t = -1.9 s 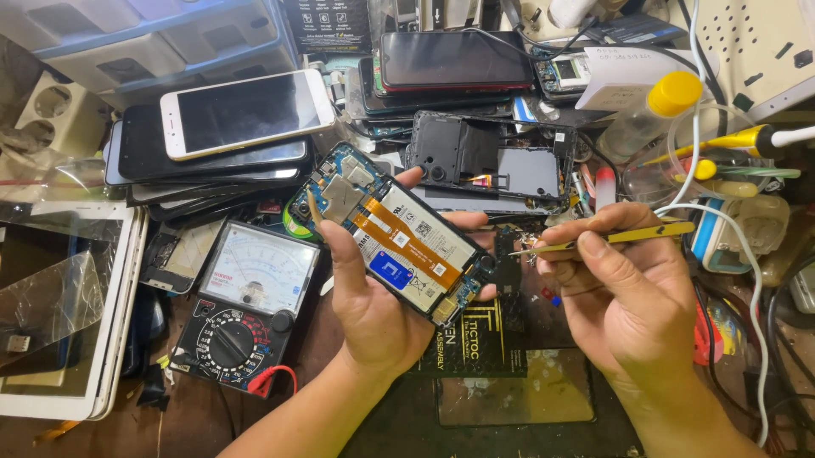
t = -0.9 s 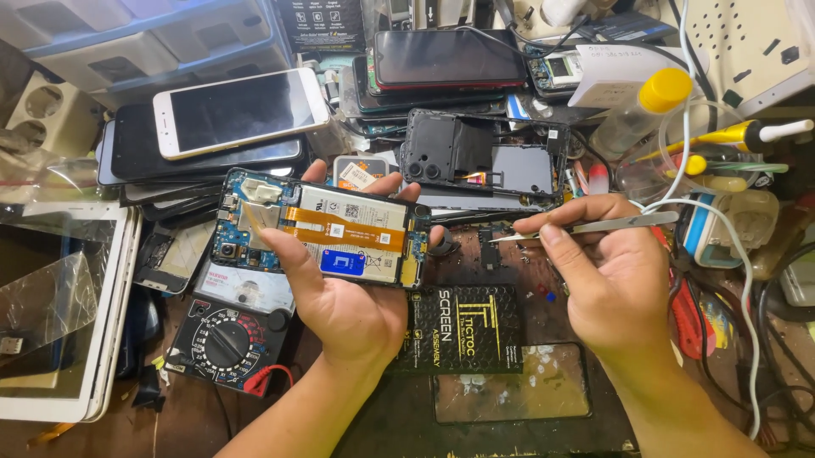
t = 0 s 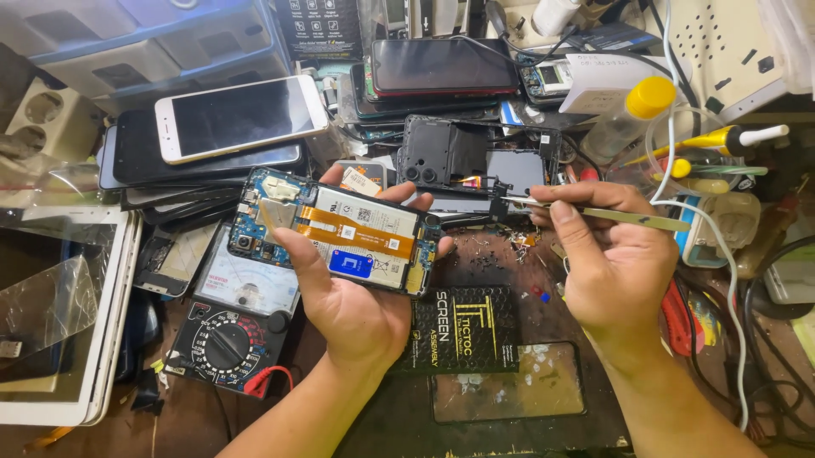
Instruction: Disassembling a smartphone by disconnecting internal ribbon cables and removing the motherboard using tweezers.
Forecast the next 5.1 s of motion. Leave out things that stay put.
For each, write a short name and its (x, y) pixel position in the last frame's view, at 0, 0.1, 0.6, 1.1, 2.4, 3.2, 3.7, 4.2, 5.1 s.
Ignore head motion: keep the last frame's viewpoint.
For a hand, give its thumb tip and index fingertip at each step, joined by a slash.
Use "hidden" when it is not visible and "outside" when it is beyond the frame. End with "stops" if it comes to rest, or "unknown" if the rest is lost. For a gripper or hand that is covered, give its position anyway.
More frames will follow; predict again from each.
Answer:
opened Samsung smartphone: (336, 232) (337, 231) (366, 231) (369, 233) (411, 242) (419, 242) (416, 241) (418, 244) (379, 229)
metal tweezers: (596, 212) (603, 204) (589, 178) (596, 241) (581, 273) (572, 267) (568, 272) (565, 275) (591, 271)
small black plastic cover piece: (497, 201) (504, 189) (501, 182) stops
small blue circuit board: (427, 252) (429, 253) (447, 268) (448, 261) (463, 309) (456, 316) (452, 312) (453, 313) (457, 261)
orange ribbon cable: (357, 235) (359, 233) (381, 236) (381, 234) (415, 249) (420, 251) (416, 251) (418, 254) (394, 233)
left hand: (282, 236)/(342, 174) (284, 237)/(344, 174) (303, 226)/(379, 173) (308, 227)/(372, 175) (348, 210)/(450, 184) (353, 203)/(465, 191) (350, 201)/(460, 189) (351, 202)/(463, 189) (366, 210)/(391, 168)
right hand: (556, 200)/(550, 195) (562, 191)/(560, 187) (551, 169)/(548, 167) (549, 233)/(561, 222) (532, 288)/(537, 275) (528, 285)/(532, 275) (521, 291)/(523, 278) (525, 290)/(529, 280) (540, 273)/(551, 253)

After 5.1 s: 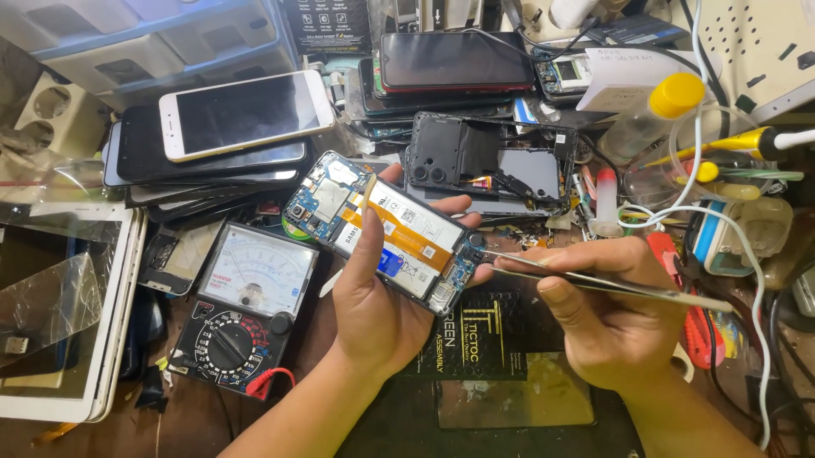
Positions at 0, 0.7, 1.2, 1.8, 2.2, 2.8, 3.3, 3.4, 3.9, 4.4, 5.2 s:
opened Samsung smartphone: (385, 233) (387, 236) (390, 238) (400, 242) (383, 232) (385, 228) (369, 234) (366, 236) (377, 260) (381, 321) (368, 332)
metal tweezers: (605, 282) (589, 312) (587, 329) (576, 354) (632, 285) (613, 287) (605, 311) (593, 321) (577, 327) (580, 336) (563, 355)
small blue circuit board: (463, 267) (467, 255) (469, 253) (477, 249) (465, 282) (462, 288) (465, 257) (464, 249) (474, 246) (478, 249) (468, 257)
orange ribbon cable: (400, 237) (403, 238) (405, 235) (409, 235) (406, 246) (405, 242) (398, 237) (395, 235) (399, 248) (409, 292) (399, 300)
left hand: (370, 213)/(398, 170) (366, 213)/(400, 176) (362, 217)/(402, 186) (353, 235)/(409, 187) (370, 216)/(408, 167) (382, 215)/(417, 166) (371, 236)/(381, 175) (380, 241)/(374, 180) (434, 266)/(372, 184) (492, 379)/(386, 241) (496, 371)/(381, 259)
right hand: (550, 283)/(563, 262) (524, 301)/(534, 289) (523, 308)/(513, 295) (540, 342)/(513, 316) (575, 278)/(596, 261) (548, 283)/(561, 276) (537, 290)/(540, 267) (529, 299)/(523, 276) (518, 304)/(515, 279) (524, 307)/(519, 295) (517, 356)/(495, 305)

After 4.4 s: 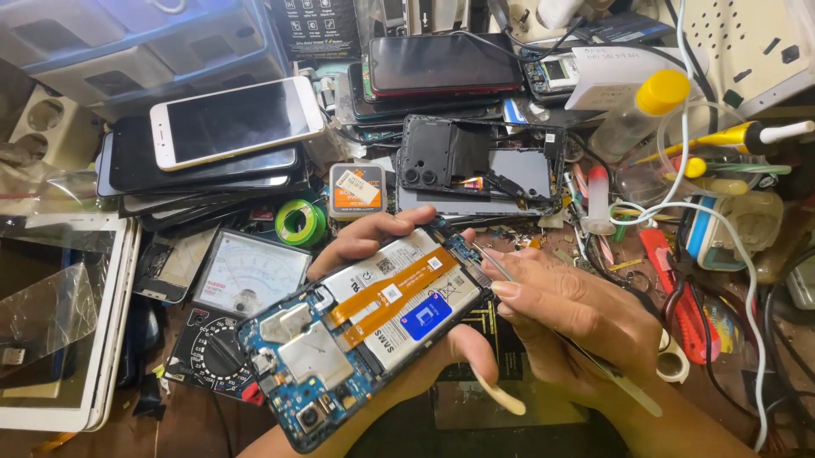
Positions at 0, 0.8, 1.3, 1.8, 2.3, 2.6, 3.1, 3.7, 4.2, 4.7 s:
opened Samsung smartphone: (367, 326) (355, 337) (353, 335) (355, 253) (356, 243) (358, 244) (358, 245) (358, 246) (392, 249) (477, 311)
metal tweezers: (568, 336) (551, 355) (563, 347) (590, 303) (577, 314) (577, 314) (573, 316) (575, 319) (613, 289) (572, 291)
small blue circuit board: (462, 252) (455, 260) (459, 222) (466, 230) (472, 238) (472, 238) (472, 238) (472, 238) hidden hidden
orange ribbon cable: (395, 296) (385, 304) (380, 302) (373, 249) (370, 240) (370, 240) (370, 241) (372, 243) (408, 252) (486, 320)
left hand: (479, 380)/(371, 246) (483, 373)/(366, 264) (487, 359)/(366, 262) (374, 246)/(376, 174) (380, 235)/(380, 171) (381, 237)/(383, 171) (378, 240)/(386, 179) (384, 243)/(388, 180) (435, 261)/(439, 181) (506, 334)/(535, 307)
right hand: (513, 308)/(506, 296) (506, 357)/(483, 307) (520, 323)/(498, 306) (538, 283)/(539, 258) (519, 288)/(516, 266) (515, 288)/(515, 266) (512, 292)/(509, 270) (510, 294)/(508, 271) (570, 273)/(566, 248) (512, 284)/(520, 273)

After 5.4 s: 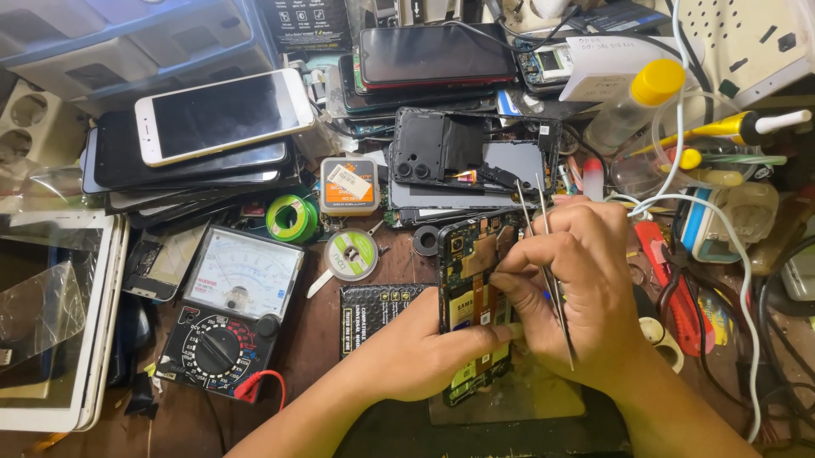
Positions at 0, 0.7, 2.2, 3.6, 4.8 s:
opened Samsung smartphone: (476, 305) (475, 305) (452, 284) (449, 283) (362, 233)
metal tweezers: (549, 275) (542, 287) (595, 324) (567, 305) (560, 287)
orange ribbon cable: (484, 312) (482, 311) (474, 309) (468, 304) (522, 278)
left hand: (504, 328)/(509, 317) (497, 330)/(508, 319) (469, 290)/(513, 247) (471, 328)/(505, 256) (455, 252)/(404, 188)
right hand: (503, 269)/(512, 266) (491, 276)/(493, 267) (541, 349)/(545, 304) (521, 327)/(503, 273) (486, 299)/(506, 255)

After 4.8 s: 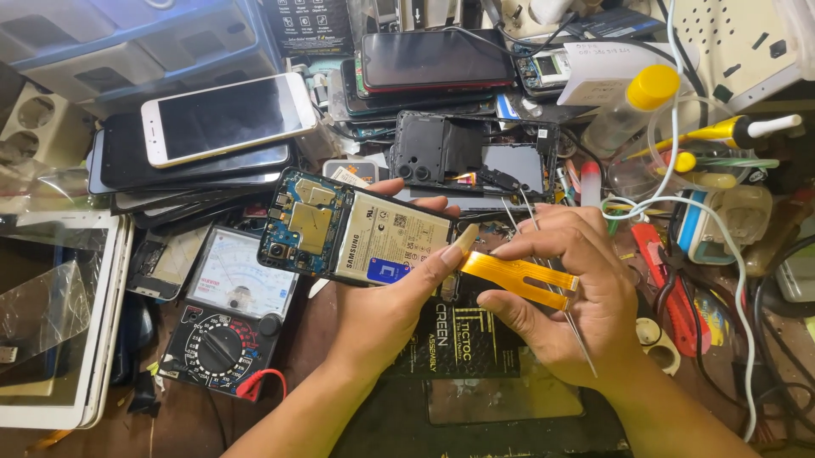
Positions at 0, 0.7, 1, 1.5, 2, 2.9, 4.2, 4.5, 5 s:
opened Samsung smartphone: (363, 233) (357, 235) (349, 238) (340, 241) (337, 243) (322, 278) (323, 262) (327, 256) (328, 256)
orange ribbon cable: (520, 277) (508, 276) (504, 275) (500, 275) (499, 277) (494, 273) stops
left hand: (454, 252)/(404, 189) (415, 222)/(396, 188) (369, 220)/(391, 185) (354, 220)/(378, 183) (343, 221)/(375, 185) (332, 253)/(354, 207) (325, 244)/(355, 201) (321, 238)/(355, 199) (329, 239)/(358, 198)

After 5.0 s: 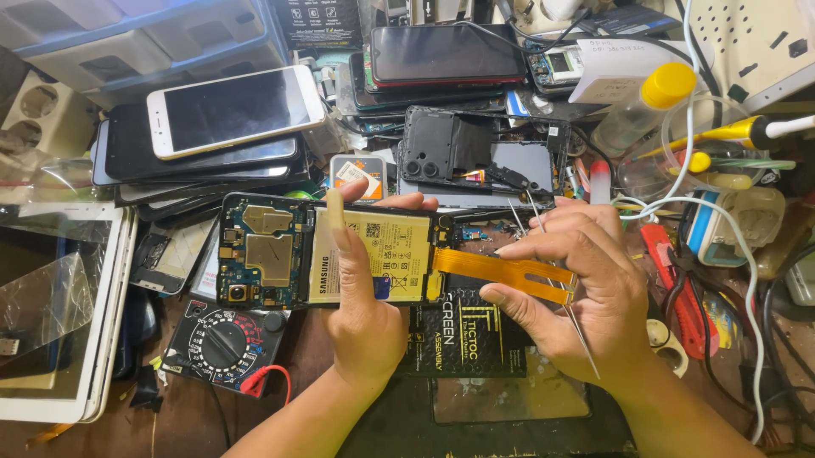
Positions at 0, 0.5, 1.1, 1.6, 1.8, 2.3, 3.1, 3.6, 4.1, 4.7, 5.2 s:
opened Samsung smartphone: (337, 252) (345, 242) (352, 242) (338, 246) (337, 250) (411, 249) (431, 271) (441, 275) (484, 330) (494, 328) (497, 316)
metal tweezers: (559, 288) (558, 285) (559, 286) (557, 279) (563, 277) (629, 271) (620, 265) (584, 257) (588, 260) hidden hidden
orange ribbon cable: (503, 272) (502, 269) (502, 270) (498, 263) (448, 281) (489, 325) (468, 303) (475, 317) (511, 456) (504, 450) (500, 355)
left hand: (340, 234)/(369, 193) (342, 222)/(372, 186) (325, 218)/(378, 186) (378, 229)/(361, 190) (371, 237)/(369, 193) (447, 251)/(457, 208) (478, 293)/(490, 234) (493, 321)/(508, 244) (524, 404)/(556, 328) (524, 378)/(529, 327) (521, 361)/(515, 292)
right hand: (485, 292)/(507, 254) (485, 285)/(508, 252) (485, 286)/(508, 254) (483, 283)/(509, 246) (493, 295)/(513, 241) (610, 244)/(613, 203) (585, 260)/(589, 236) (581, 267)/(587, 251) (591, 259)/(594, 242) (546, 255)/(524, 212) (559, 243)/(540, 201)

